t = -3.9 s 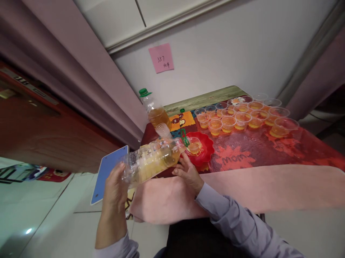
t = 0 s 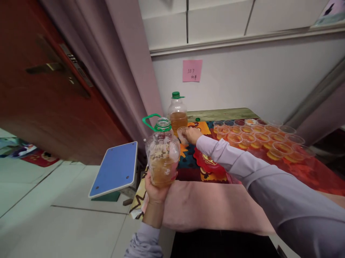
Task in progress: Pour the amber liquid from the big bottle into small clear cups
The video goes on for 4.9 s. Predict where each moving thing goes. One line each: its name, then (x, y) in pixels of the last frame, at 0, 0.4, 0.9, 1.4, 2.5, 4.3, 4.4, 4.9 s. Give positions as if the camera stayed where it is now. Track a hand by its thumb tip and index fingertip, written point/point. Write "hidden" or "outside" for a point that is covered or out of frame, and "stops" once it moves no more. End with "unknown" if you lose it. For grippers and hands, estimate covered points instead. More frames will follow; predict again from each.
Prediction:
large open clear bottle with green handle: (163, 153) (164, 154) (163, 153) (168, 154) (176, 159) stops
small clear plastic cup: (183, 134) (185, 134) (185, 123) (212, 152) (216, 153) stops
left hand: (151, 171)/(159, 162) (150, 171)/(160, 161) (151, 170)/(160, 161) (149, 169)/(156, 161) (154, 165)/(152, 163) unknown
right hand: (185, 136)/(184, 137) (185, 135)/(186, 136) (187, 127)/(186, 126) (216, 156)/(214, 156) (201, 175)/(200, 154) stops

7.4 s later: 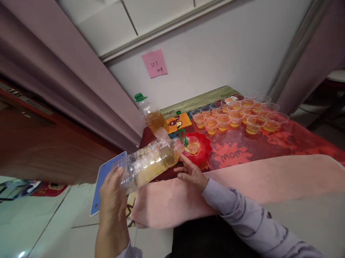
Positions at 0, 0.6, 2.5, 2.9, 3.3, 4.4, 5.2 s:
large open clear bottle with green handle: (151, 163) (151, 164) (136, 162) (136, 162) (136, 161) (139, 161) (142, 161)
small clear plastic cup: (192, 146) (192, 146) (191, 145) (191, 144) (189, 142) hidden (239, 128)
left hand: (125, 167)/(121, 166) (125, 167)/(121, 166) (133, 178)/(140, 166) (133, 176)/(141, 163) (134, 181)/(141, 163) (136, 181)/(142, 166) (137, 179)/(144, 166)
right hand: (177, 176)/(178, 152) (177, 176)/(178, 152) (189, 150)/(189, 145) (190, 147)/(189, 145) (191, 144)/(192, 146) (204, 133)/(204, 133) (164, 137)/(162, 136)

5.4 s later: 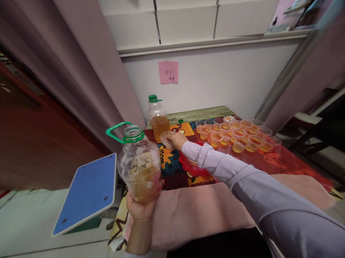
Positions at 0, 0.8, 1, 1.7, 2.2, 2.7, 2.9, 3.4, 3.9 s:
large open clear bottle with green handle: (140, 166) (144, 164) (147, 163) (158, 173) (160, 170) stops
small clear plastic cup: (166, 139) (199, 154) (201, 155) stops
left hand: (133, 187)/(141, 170) (131, 186)/(140, 171) (129, 187)/(137, 174) (131, 182)/(127, 176) (138, 173)/(130, 169) (142, 169)/(129, 166) stops
right hand: (169, 141)/(166, 141) (203, 158)/(201, 159) (203, 157)/(201, 148) (188, 180)/(185, 161) (188, 179)/(184, 160) stops

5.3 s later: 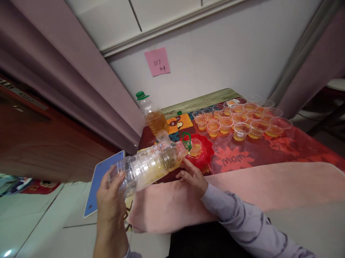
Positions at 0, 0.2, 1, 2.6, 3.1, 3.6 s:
large open clear bottle with green handle: (151, 166) (151, 166) (152, 162) hidden (129, 163) (133, 164)
small clear plastic cup: (194, 148) (194, 148) (194, 148) (210, 140) (226, 135) hidden
left hand: (127, 170)/(119, 165) (127, 170)/(118, 165) (126, 176)/(131, 171) unknown
right hand: (178, 172)/(179, 154) (178, 172)/(179, 155) (183, 170)/(180, 153) (213, 142)/(214, 141) (229, 137)/(229, 137) (199, 141)/(199, 141)

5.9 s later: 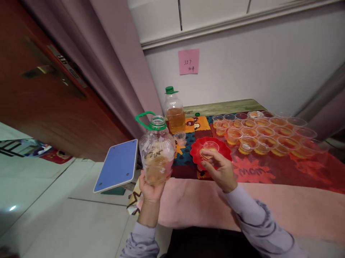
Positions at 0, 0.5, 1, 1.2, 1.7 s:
large open clear bottle with green handle: (157, 152) (172, 158) (168, 161) (167, 163) (169, 158)
left hand: (143, 171)/(150, 161) (148, 168)/(155, 161) (143, 163)/(144, 160) (146, 162)/(145, 159) (148, 154)/(144, 153)
right hand: (201, 162)/(201, 154) (196, 163)/(194, 142) (192, 165)/(192, 149) (191, 165)/(190, 152) (195, 161)/(190, 153)

